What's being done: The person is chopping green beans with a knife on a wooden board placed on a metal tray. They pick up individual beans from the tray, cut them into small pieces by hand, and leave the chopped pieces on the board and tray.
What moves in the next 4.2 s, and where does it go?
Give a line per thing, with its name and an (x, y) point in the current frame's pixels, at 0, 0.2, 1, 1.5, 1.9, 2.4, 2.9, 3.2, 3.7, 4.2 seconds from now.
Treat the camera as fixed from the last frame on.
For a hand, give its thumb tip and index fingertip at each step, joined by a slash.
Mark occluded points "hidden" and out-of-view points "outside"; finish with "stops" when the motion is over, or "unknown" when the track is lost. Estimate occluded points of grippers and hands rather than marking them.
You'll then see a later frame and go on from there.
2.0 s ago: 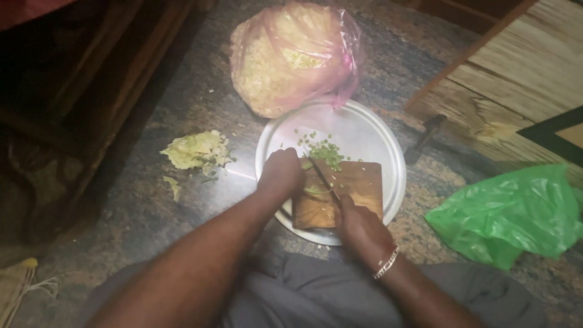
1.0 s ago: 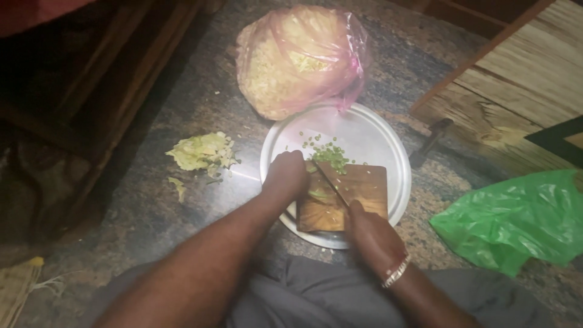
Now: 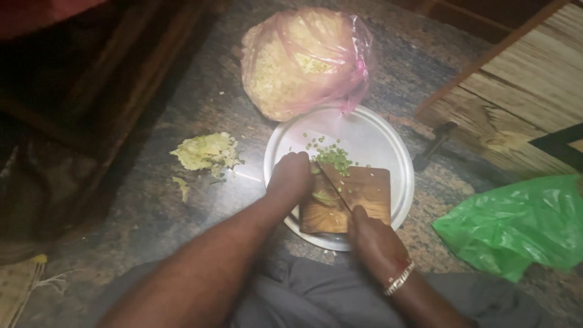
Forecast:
right hand: (351, 221)/(359, 225) (356, 224)/(365, 225) (349, 219)/(356, 216) (349, 224)/(357, 223) (346, 222)/(352, 217) (352, 216)/(357, 221) (340, 215)/(346, 210) (343, 212)/(349, 209) (344, 218)/(351, 211) (338, 210)/(344, 202)

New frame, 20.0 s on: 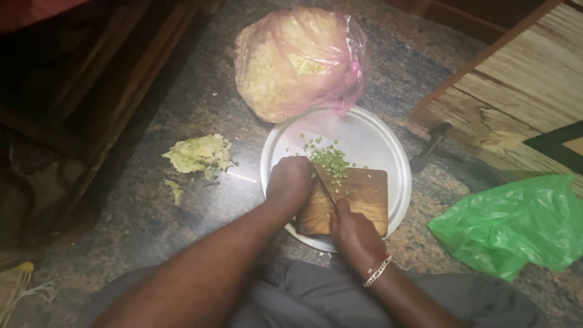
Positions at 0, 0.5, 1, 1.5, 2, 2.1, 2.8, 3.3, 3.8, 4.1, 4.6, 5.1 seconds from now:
right hand: (332, 214)/(339, 213) (336, 216)/(343, 209) (333, 212)/(338, 208) (338, 214)/(344, 206) (334, 213)/(339, 204) (333, 214)/(340, 199) (341, 213)/(349, 205) (335, 210)/(342, 209) (343, 216)/(351, 202) (337, 217)/(343, 210) stops

